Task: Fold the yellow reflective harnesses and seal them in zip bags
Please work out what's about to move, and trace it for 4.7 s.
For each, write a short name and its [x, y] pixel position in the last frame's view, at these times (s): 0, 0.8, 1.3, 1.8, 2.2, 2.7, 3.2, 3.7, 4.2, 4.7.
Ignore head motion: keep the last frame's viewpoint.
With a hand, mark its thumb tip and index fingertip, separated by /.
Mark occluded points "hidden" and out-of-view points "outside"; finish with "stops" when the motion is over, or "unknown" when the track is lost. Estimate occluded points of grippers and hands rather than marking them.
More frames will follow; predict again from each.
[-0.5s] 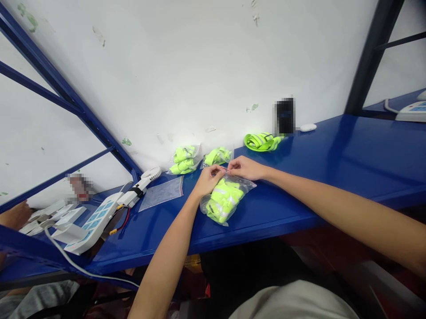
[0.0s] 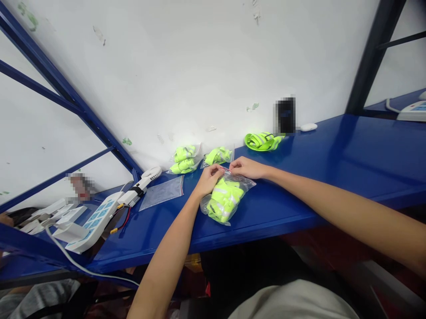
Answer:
zip bag with yellow harness inside: [224, 199] [223, 198] [223, 198] [222, 194] [220, 193] [220, 189] [222, 188] stops
left hand: [225, 171]/[225, 174] [223, 173]/[223, 174] [228, 174]/[227, 175] [220, 166]/[219, 174] [213, 166]/[213, 174] [212, 164]/[211, 173] [212, 163]/[212, 173] [215, 164]/[214, 173] [207, 158]/[209, 159] [228, 166]/[228, 167]
right hand: [232, 173]/[234, 178] [230, 175]/[232, 178] [228, 174]/[229, 178] [229, 173]/[235, 177] [233, 173]/[241, 175] [233, 164]/[239, 170] [237, 167]/[234, 170] [236, 173]/[239, 176] [234, 167]/[231, 169] [231, 165]/[230, 167]

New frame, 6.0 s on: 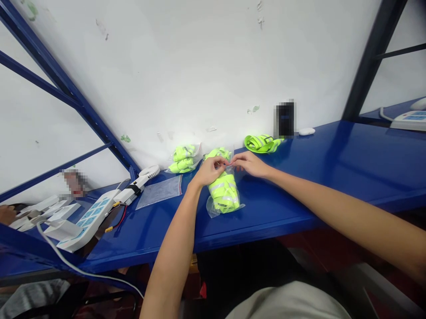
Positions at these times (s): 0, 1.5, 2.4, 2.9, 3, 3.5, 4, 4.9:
zip bag with yellow harness inside: [224, 192] [224, 194] [204, 135] [205, 148] stops
yellow reflective harness: [262, 144] [262, 144] [262, 144] [261, 143] [257, 148] [252, 158] [230, 192] [235, 209]
left hand: [226, 167]/[231, 167] [234, 169]/[232, 173] [167, 167]/[174, 172] [186, 174]/[187, 179] [187, 170]/[187, 177] [194, 167]/[194, 172] [219, 173]/[213, 153] [196, 159]/[206, 158]
right hand: [234, 163]/[230, 167] [229, 168]/[238, 175] [227, 126]/[225, 134] [265, 142]/[254, 139] [266, 147]/[252, 140] [261, 156]/[250, 148] [229, 163]/[221, 156] [228, 177]/[222, 170]

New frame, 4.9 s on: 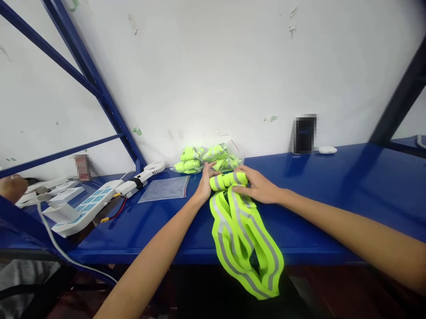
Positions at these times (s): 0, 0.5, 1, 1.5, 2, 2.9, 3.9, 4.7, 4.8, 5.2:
yellow reflective harness: [240, 223] [234, 232] [241, 231] [234, 228] [239, 230] [221, 224] [225, 231] [230, 229] [232, 229] [238, 228]
left hand: [203, 161]/[214, 161] [219, 171]/[211, 158] [229, 183]/[223, 160] [227, 176]/[227, 174] [232, 179]/[232, 172] [213, 170]/[214, 168] [222, 179]/[222, 172] [223, 174]/[221, 167] [225, 172]/[222, 167] [234, 177]/[230, 168]
right hand: [235, 185]/[229, 177] [237, 180]/[232, 157] [238, 170]/[236, 165] [231, 182]/[230, 176] [241, 175]/[238, 172] [217, 168]/[213, 169] [220, 175]/[218, 171] [225, 177]/[221, 170] [228, 171]/[229, 170] [233, 170]/[236, 171]

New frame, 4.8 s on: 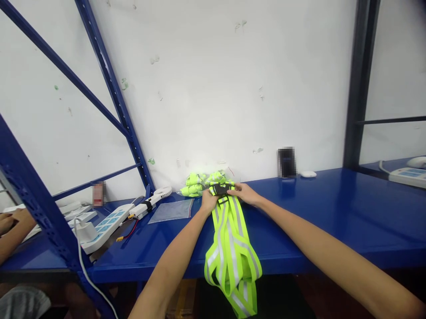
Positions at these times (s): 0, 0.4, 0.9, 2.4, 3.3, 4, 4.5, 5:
yellow reflective harness: [230, 239] [234, 238] [238, 237] [230, 237] [229, 228] [233, 211] [231, 208] [229, 201]
left hand: [225, 194]/[222, 190] [232, 198]/[228, 190] [236, 197]/[232, 188] [223, 192]/[221, 183] [219, 184]/[217, 177] [219, 184]/[215, 176] [224, 190]/[208, 173] [214, 182]/[222, 181]
right hand: [227, 192]/[228, 192] [231, 192]/[234, 193] [233, 189]/[229, 184] [234, 192]/[228, 180] [232, 190]/[231, 177] [232, 186]/[230, 175] [229, 184]/[224, 183] [231, 185]/[232, 176]

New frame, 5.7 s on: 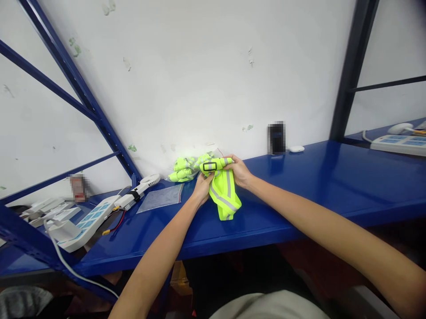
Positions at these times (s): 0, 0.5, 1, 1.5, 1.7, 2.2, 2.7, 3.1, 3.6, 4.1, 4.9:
yellow reflective harness: [222, 182] [223, 181] [218, 178] [215, 176] [217, 175] [215, 167] [214, 168] [215, 168] [217, 170] [209, 175] [213, 183]
clear zip bag: [161, 198] [161, 198] [161, 198] [161, 198] [161, 198] [161, 198] [161, 198] [161, 198] [157, 198] [186, 195] [183, 196]
left hand: [216, 171]/[213, 168] [204, 164]/[218, 164] [215, 171]/[209, 159] [207, 177]/[205, 166] [207, 169]/[209, 164] [209, 168]/[207, 161] [210, 172]/[203, 158] [209, 169]/[204, 156] [187, 187]/[180, 191] [205, 194]/[207, 193] [200, 185]/[200, 190]
right hand: [224, 168]/[226, 159] [227, 167]/[227, 161] [220, 168]/[218, 159] [220, 160]/[215, 160] [221, 162]/[225, 155] [221, 165]/[218, 154] [217, 173]/[215, 155] [215, 172]/[215, 156] [218, 173]/[218, 160] [212, 178]/[208, 163] [221, 184]/[208, 177]

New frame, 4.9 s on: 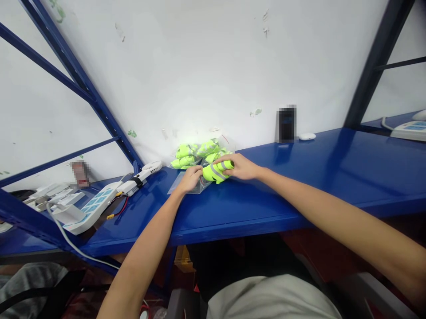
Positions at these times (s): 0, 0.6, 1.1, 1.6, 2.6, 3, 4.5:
yellow reflective harness: [217, 170] [209, 178] [215, 167] [215, 167] [216, 164] [216, 169] [215, 175]
left hand: [203, 172]/[203, 177] [203, 164]/[207, 173] [215, 181]/[211, 159] [215, 178]/[211, 160] [217, 175]/[210, 160] [219, 181]/[217, 165] [221, 182]/[218, 172]
right hand: [226, 171]/[212, 164] [222, 177]/[204, 176] [223, 169]/[211, 150] [218, 175]/[212, 153] [220, 171]/[212, 150] [222, 175]/[215, 166] [221, 178]/[209, 174]

